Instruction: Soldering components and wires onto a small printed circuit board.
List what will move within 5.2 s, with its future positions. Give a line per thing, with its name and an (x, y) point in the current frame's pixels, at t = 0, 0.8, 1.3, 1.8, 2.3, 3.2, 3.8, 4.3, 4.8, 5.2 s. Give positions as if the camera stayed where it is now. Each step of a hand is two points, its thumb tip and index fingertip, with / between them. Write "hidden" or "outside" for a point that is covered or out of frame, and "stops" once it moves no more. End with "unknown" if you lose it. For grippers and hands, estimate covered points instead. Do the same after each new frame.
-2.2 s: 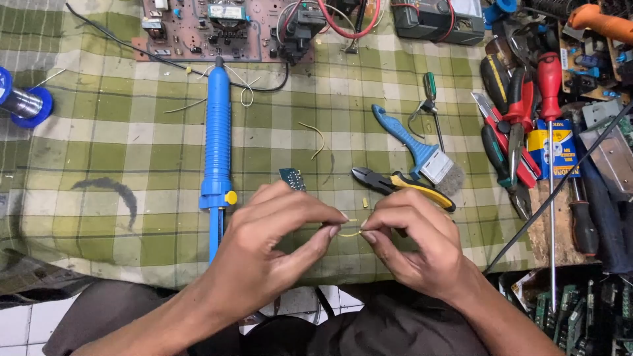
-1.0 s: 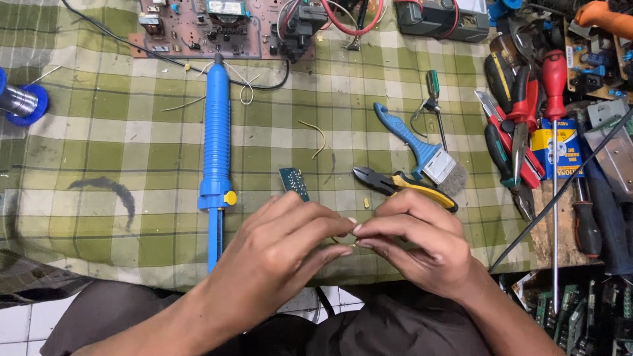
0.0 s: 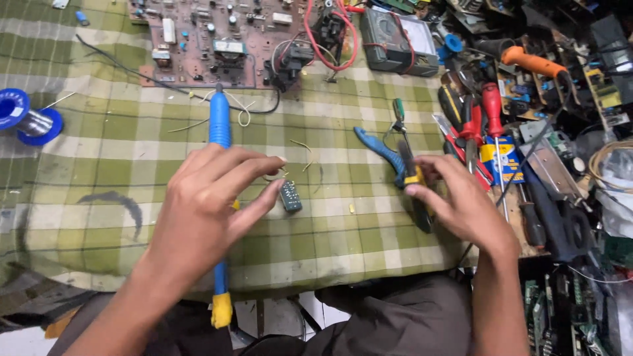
blue desoldering pump: (220, 138) (220, 138) (220, 138) (220, 138) (220, 138) (202, 189) (112, 175) stops
small green circuit board: (290, 197) (290, 197) (290, 197) (290, 197) (290, 197) (290, 197) (288, 194) (341, 158) (294, 187) (297, 183)
yellow and black cutting pliers: (413, 178) (435, 172) (447, 169) stops
blue-handled brush: (388, 155) (417, 144) (400, 125) (409, 145) stops
short yellow wire: (277, 177) hidden hidden hidden (254, 161) hidden hidden (201, 162) (256, 181) (303, 198)
short yellow wire: (310, 151) (310, 151) (310, 151) (310, 151) (302, 146) (369, 114) stops
left hand: (283, 185)/(280, 167) (293, 181)/(294, 171) (291, 177)/(292, 163) (272, 172)/(273, 161) (258, 170)/(257, 155) (234, 182)/(237, 174) (147, 157)/(145, 153) (190, 160)/(190, 150) (280, 197)/(277, 201) (296, 203)/(290, 206)
right hand: (410, 191)/(413, 161) (413, 153)/(421, 143) (388, 160)/(394, 153) (343, 158)/(344, 152) (320, 159)/(305, 143) (352, 215)/(351, 210) (290, 217)/(281, 177) (333, 182)/(334, 144) (302, 200)/(294, 174) (310, 198)/(306, 197)

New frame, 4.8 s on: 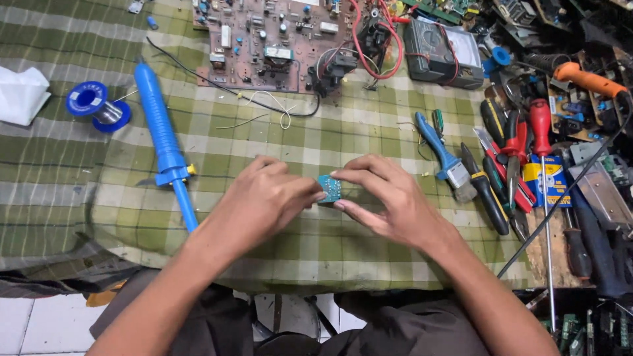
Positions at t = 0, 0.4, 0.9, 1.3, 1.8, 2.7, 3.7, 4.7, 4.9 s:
small green circuit board: (328, 189) (333, 184) (332, 186) (334, 187) (353, 191) stops
blue solder spool: (99, 107) (99, 107) (99, 107) (99, 107) (98, 112) (372, 193) (395, 201) (383, 195) (384, 196)
short yellow wire: (295, 180) (338, 200) hidden hidden hidden hidden hidden hidden hidden
left hand: (316, 197)/(312, 201) (331, 204)/(325, 206) (318, 200)/(318, 193) (315, 202)/(319, 197) (132, 105)/(129, 100) (403, 186)/(400, 186) (408, 225)/(409, 219) (389, 213)/(397, 211) (391, 207)/(395, 203)
right hand: (337, 202)/(331, 177) (344, 200)/(341, 199) (349, 204)/(342, 177) (400, 182)/(400, 159) (424, 184)/(418, 169) (406, 227)/(423, 193) (400, 223)/(405, 164) (420, 183)/(412, 174) (418, 186)/(418, 164)

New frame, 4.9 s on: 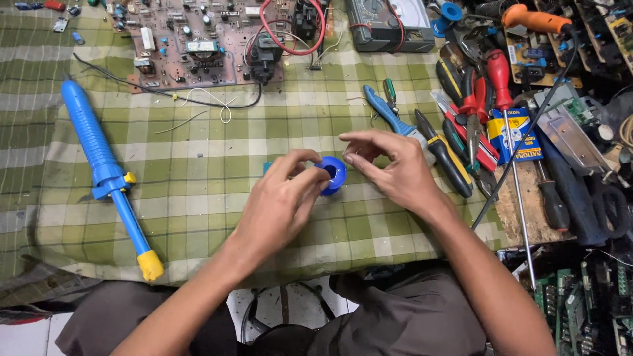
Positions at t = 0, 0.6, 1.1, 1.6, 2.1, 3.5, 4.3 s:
orange soldering iron: (521, 16) (521, 16) (521, 16) (521, 16) (521, 16) (505, 169) (447, 193)
short yellow wire: hidden hidden hidden (317, 170) (309, 167) hidden (317, 142)
left hand: (323, 184)/(327, 180) (325, 185)/(333, 186) (327, 187)/(335, 187) (310, 176)/(312, 171) (313, 175)/(308, 169) (305, 151)/(310, 135) (314, 148)/(314, 132)
right hand: (347, 159)/(340, 136) (342, 158)/(334, 151) (337, 154)/(332, 150) (345, 159)/(339, 145) (519, 42)/(509, 42) (507, 175)/(527, 172) (445, 189)/(457, 188)

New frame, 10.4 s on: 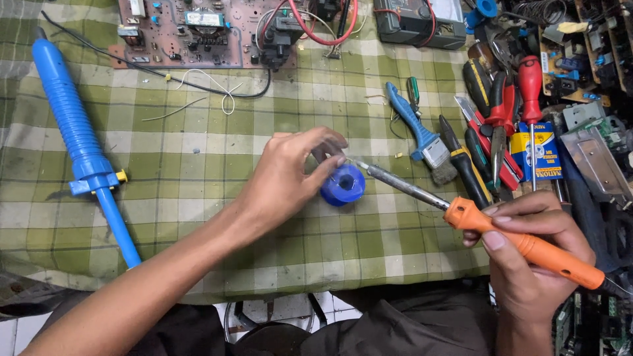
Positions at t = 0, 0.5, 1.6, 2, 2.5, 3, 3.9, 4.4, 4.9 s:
right hand: (488, 228)/(502, 229) (491, 228)/(508, 232) (490, 227)/(507, 230) (486, 227)/(500, 225) (486, 224)/(497, 222) (487, 226)/(501, 224) (495, 227)/(509, 231) (502, 230)/(514, 228) (502, 230)/(513, 228)

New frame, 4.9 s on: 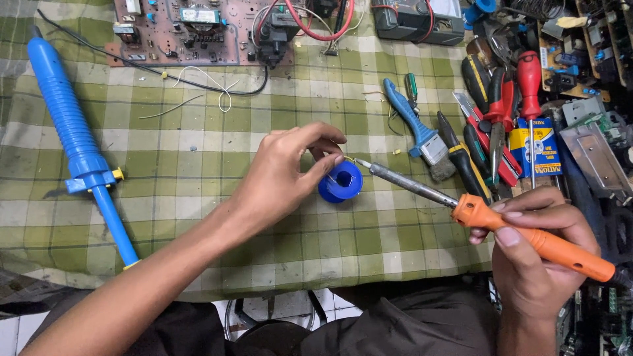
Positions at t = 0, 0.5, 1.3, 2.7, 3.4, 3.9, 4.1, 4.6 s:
small green circuit board: hidden hidden (269, 178) (256, 178) (257, 179) (257, 194) stops
blue solder spool: (340, 182) (340, 182) (340, 182) (328, 183) (346, 147) (341, 146) stops
orange soldering iron: (482, 216) (481, 217) (469, 210) (375, 153) (387, 120) (472, 162) (465, 173) (429, 196)
short yellow wire: (347, 157) (346, 152) (264, 178) (240, 198) (234, 195) (224, 210) (228, 202) (259, 182)
left hand: (342, 161)/(343, 143) (339, 156)/(341, 137) (247, 173)/(256, 177) (255, 189)/(267, 158) (250, 183)/(261, 155) (232, 191)/(250, 168) (236, 184)/(251, 161) (261, 184)/(266, 158)
right hand: (501, 226)/(512, 224) (501, 227)/(512, 225) (491, 221)/(501, 214) (344, 190)/(343, 175) (370, 152)/(356, 147) (463, 190)/(482, 182) (481, 198)/(493, 185) (451, 207)/(453, 198)

